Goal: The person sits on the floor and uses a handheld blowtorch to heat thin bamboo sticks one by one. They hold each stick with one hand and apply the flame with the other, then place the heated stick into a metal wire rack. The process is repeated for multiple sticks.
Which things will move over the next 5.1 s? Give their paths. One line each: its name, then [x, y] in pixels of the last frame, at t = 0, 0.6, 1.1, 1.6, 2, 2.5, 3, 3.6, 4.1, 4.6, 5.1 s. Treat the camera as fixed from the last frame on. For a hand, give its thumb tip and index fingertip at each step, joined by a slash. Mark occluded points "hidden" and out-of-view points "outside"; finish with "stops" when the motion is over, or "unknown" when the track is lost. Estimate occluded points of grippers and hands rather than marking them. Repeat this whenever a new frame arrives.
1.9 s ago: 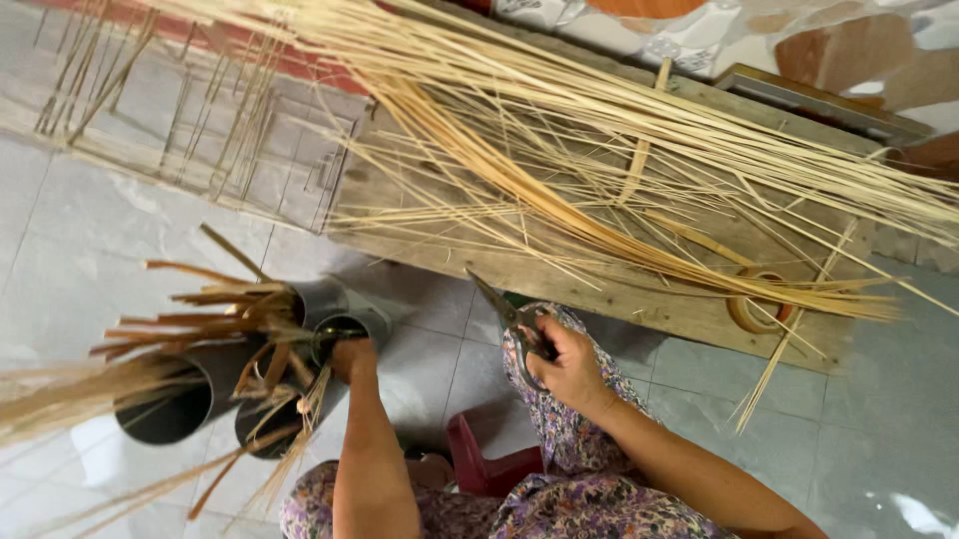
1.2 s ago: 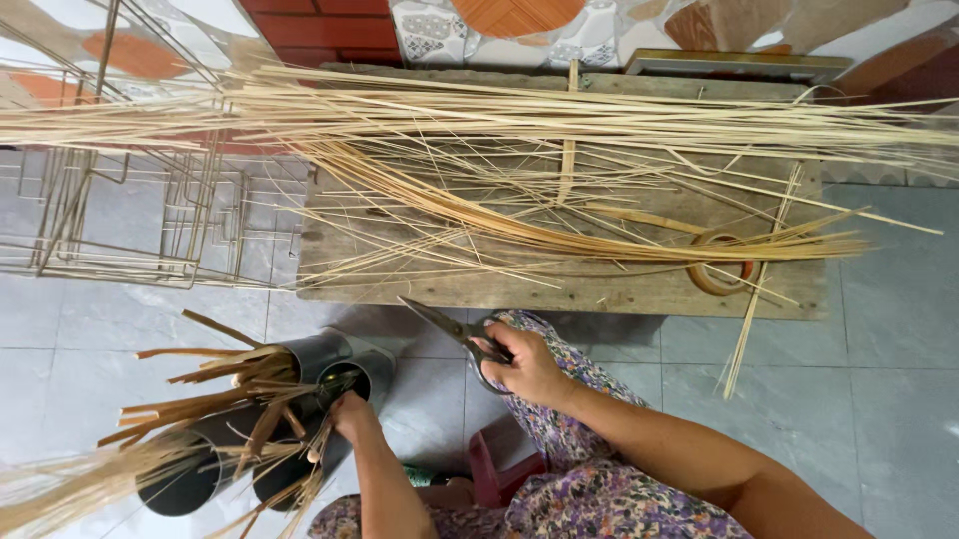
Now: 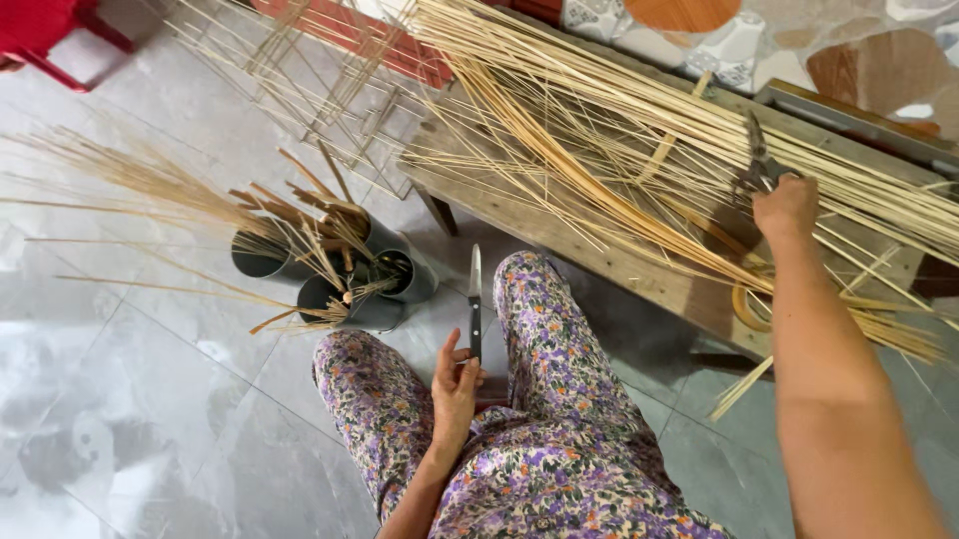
black scissors: [761, 168] [755, 144] stops
black-handled knife: [475, 307] [534, 285] [543, 272] [529, 267] [522, 269] [525, 265] [525, 256] [542, 221] [545, 210] [609, 151] [570, 161]
bunch of long golden bamboo strips: [614, 202] [614, 202] [614, 202] [614, 202] [614, 202] [614, 202] [614, 202] [614, 202] [620, 193] [659, 154] [646, 165]
loose thin bamboo slivers: [517, 172] [517, 172] [517, 172] [517, 172] [517, 172] [517, 172] [517, 172] [517, 172] [500, 160] [532, 126] [538, 114]
dark pipe holder filled with bamboo strips: [337, 273] [337, 273] [337, 273] [338, 274] [303, 250] [235, 244] [246, 255] stops
left hand: [474, 361]/[459, 333] [529, 346]/[526, 319] [365, 290]/[382, 297] [355, 301]/[369, 290] [314, 284]/[324, 267] [249, 276]/[278, 263] [323, 274]/[346, 261] [423, 311]/[430, 293] [442, 312]/[447, 301] [452, 314]/[456, 305] [457, 316]/[459, 307]
right hand: [751, 188]/[778, 186] [517, 285]/[502, 280] [524, 273]/[517, 271] [511, 277]/[504, 275] [506, 276]/[499, 277] [509, 275]/[500, 277] [509, 263]/[501, 264] [537, 238]/[530, 231] [540, 216]/[548, 185] [602, 153]/[614, 143] [573, 172]/[566, 143]

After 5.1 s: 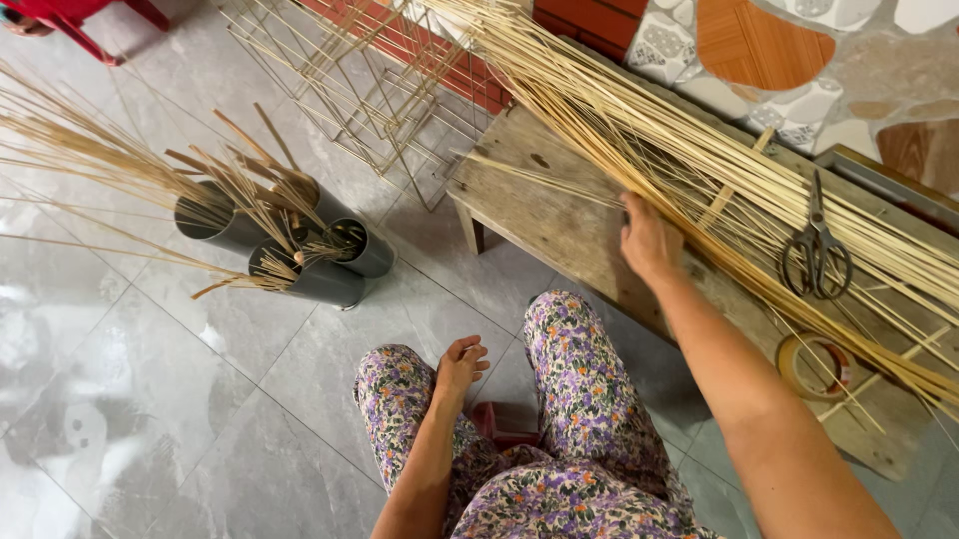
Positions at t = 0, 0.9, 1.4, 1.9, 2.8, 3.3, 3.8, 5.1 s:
black-handled knife: [626, 219] [611, 207] [632, 237] [659, 236] [666, 267] stops
bundle of thin pale bamboo sticks: hidden hidden hidden hidden outside outside [387, 108] [583, 280]
loose thin bamboo slivers: [599, 168] [590, 150] [576, 136] hidden hidden hidden hidden hidden
left hand: [476, 348]/[478, 339] [479, 353]/[480, 346] [482, 351]/[483, 342] [472, 340]/[478, 326] outside outside [403, 169]/[432, 173] [519, 383]/[545, 383]
right hand: [625, 229]/[623, 201] [617, 219]/[599, 190] [620, 242]/[629, 213] [659, 244]/[662, 226] [503, 282]/[495, 278] [505, 283]/[498, 280] [509, 272]/[497, 266] [547, 296]/[524, 304]

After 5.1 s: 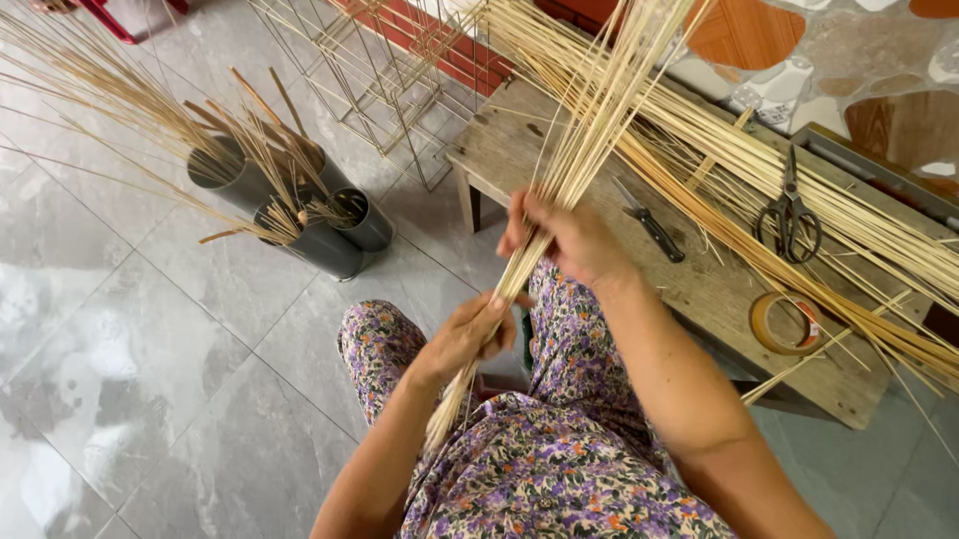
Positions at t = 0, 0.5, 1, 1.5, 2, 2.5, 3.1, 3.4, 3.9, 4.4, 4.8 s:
bundle of thin pale bamboo sticks: [566, 187] outside [673, 35] [599, 139] [537, 156] [533, 138] [547, 153] stops
left hand: [506, 300]/[529, 305] [608, 111]/[614, 94] [592, 153]/[597, 153] [460, 253]/[468, 255] [472, 191]/[469, 182] [481, 176]/[480, 152] [461, 210]/[471, 196] [478, 212]/[485, 201] [467, 218]/[471, 199] [458, 214]/[462, 197] [457, 206]/[461, 195]
right hand: [534, 197]/[513, 212] outside [649, 16]/[623, 42] [543, 169]/[538, 175] [556, 173]/[561, 161] [506, 211]/[501, 210] [507, 257]/[510, 250] [521, 235]/[544, 228] [538, 214]/[560, 218] [545, 231]/[564, 237] [530, 250]/[547, 257]

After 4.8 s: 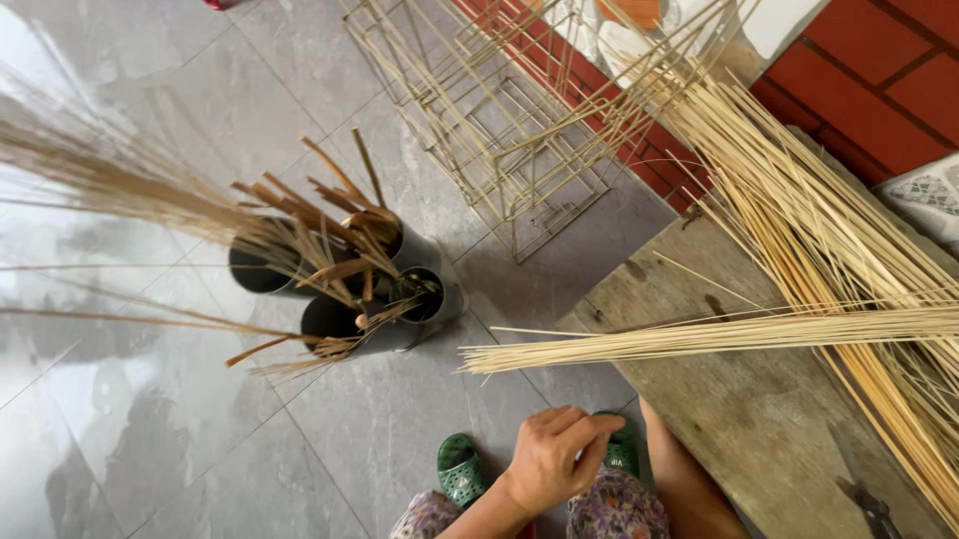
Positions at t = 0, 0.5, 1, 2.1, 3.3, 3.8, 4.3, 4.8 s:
blue blowtorch with red and white gas canister: hidden [587, 458] [567, 487] outside outside outside outside outside
left hand: [601, 436]/[612, 426] [579, 485]/[589, 477] [497, 509]/[495, 494] outside outside [535, 433]/[529, 418] outside outside
right hand: [644, 368]/[664, 379] [573, 470]/[572, 435] [577, 512]/[555, 469] outside outside/[652, 515] outside/[646, 538] outside/[625, 473] outside/[621, 476]

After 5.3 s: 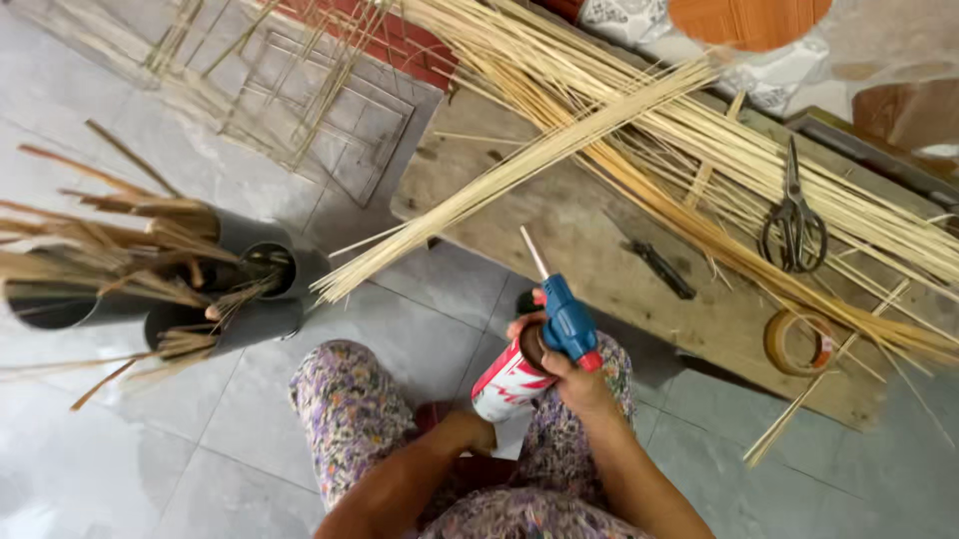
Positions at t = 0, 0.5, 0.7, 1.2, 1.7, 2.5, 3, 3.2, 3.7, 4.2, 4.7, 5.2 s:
bundle of thin pale bamboo sticks: [517, 168] [517, 168] [517, 168] [499, 172] [483, 175] [461, 213] [440, 236] [435, 246] [422, 261] stops
blue blowtorch with red and white gas canister: [539, 347] [547, 329] [537, 323] [537, 290] [570, 296] [582, 297] [572, 305] [568, 308] [546, 351] [537, 354] [537, 340] [532, 337]
red plastic stool: [472, 449] [482, 507] stops
left hand: [499, 454]/[493, 446] [416, 360]/[416, 345] [375, 288]/[373, 281] [435, 240]/[399, 217] [389, 249]/[378, 238] [383, 324]/[377, 300] [379, 313]/[366, 291] [374, 310]/[361, 286] [443, 363]/[445, 352] [544, 381]/[544, 394] [563, 381]/[530, 385] [555, 369]/[510, 348]
right hand: [549, 370]/[540, 303] [561, 326]/[547, 270] [542, 317]/[529, 257] [533, 282]/[539, 231] [566, 292]/[571, 241] [581, 292]/[588, 240] [575, 302]/[578, 249] [570, 313]/[568, 256] [536, 360]/[533, 297] [514, 347]/[526, 314] [519, 325]/[524, 301] [507, 329]/[522, 302]

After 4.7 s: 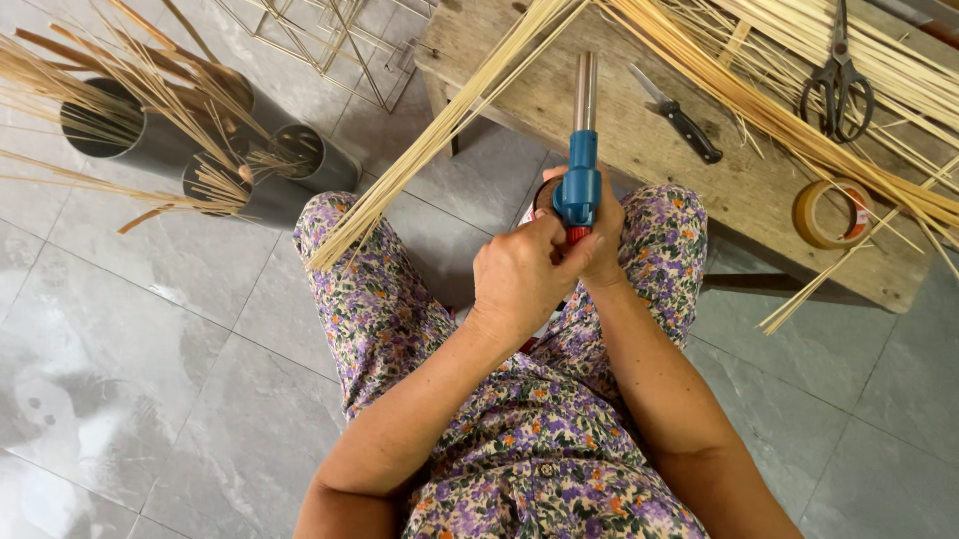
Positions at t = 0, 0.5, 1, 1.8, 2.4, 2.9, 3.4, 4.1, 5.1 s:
blue blowtorch with red and white gas canister: [569, 207] [564, 206] [560, 205] [558, 205] [558, 205] [554, 204] [550, 208] stops
left hand: [598, 242]/[560, 250] [588, 233]/[539, 219] [583, 229]/[538, 215] [576, 228]/[540, 227] [575, 225]/[547, 250] [576, 224]/[549, 245] [590, 233]/[555, 256] [590, 238]/[555, 260] [567, 232]/[544, 258]
right hand: [550, 195]/[557, 170] [537, 200]/[556, 168] [535, 197]/[552, 168] [536, 196]/[557, 158] [532, 196]/[558, 156] [529, 204]/[545, 170] [522, 213]/[537, 171] [523, 215]/[541, 164] [519, 210]/[543, 158]

